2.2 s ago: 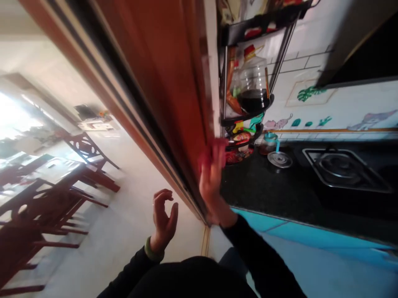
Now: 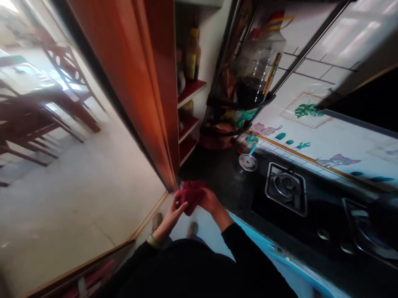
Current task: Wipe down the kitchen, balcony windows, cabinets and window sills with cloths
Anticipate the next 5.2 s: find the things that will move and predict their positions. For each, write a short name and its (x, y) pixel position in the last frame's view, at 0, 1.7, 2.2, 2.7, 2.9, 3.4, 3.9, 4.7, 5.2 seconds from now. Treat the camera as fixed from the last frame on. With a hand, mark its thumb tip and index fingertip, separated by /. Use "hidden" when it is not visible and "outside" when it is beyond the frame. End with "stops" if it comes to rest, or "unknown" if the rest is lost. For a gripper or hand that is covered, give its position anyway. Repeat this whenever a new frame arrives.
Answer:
red cloth: (192, 195) (187, 170) (194, 159) (186, 167) (186, 169) (188, 169) (193, 177) (202, 191) (193, 186)
left hand: (187, 201)/(183, 192) (174, 199)/(174, 200) (179, 183)/(178, 180) (179, 182)/(177, 179) (180, 182)/(178, 180) (181, 183)/(179, 180) (180, 185)/(178, 181) (192, 194)/(190, 189) unknown
right hand: (195, 185)/(189, 186) (191, 167)/(187, 169) (191, 161)/(192, 161) (186, 170)/(187, 170) (188, 172)/(187, 171) (193, 172)/(190, 171) unknown

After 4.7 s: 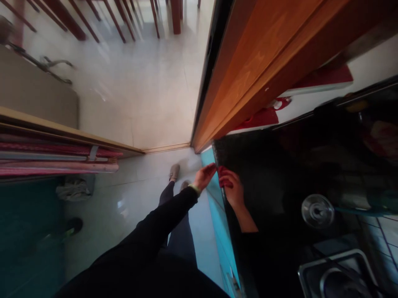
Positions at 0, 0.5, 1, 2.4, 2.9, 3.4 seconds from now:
red cloth: (223, 176) (218, 163) hidden outside outside outside
right hand: (227, 185)/(221, 181) (213, 173)/(211, 171) unknown

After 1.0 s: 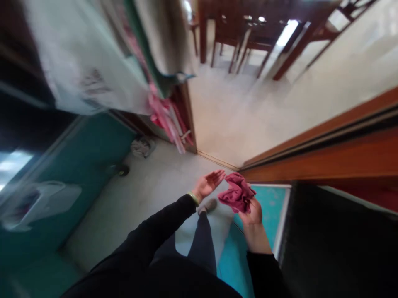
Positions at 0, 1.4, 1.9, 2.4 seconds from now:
left hand: (213, 173)/(218, 169) outside outside outside

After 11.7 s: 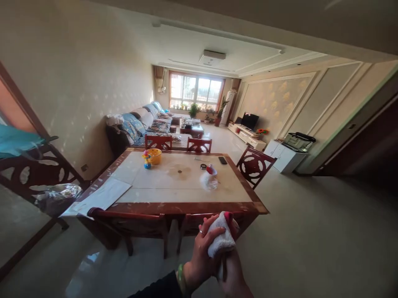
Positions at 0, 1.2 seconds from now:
red cloth: (228, 219) (368, 216)
white cloth: (221, 235) (357, 219)
left hand: (224, 244)/(226, 231) (365, 223)/(363, 220)
right hand: (231, 231)/(218, 218) (381, 230)/(355, 220)

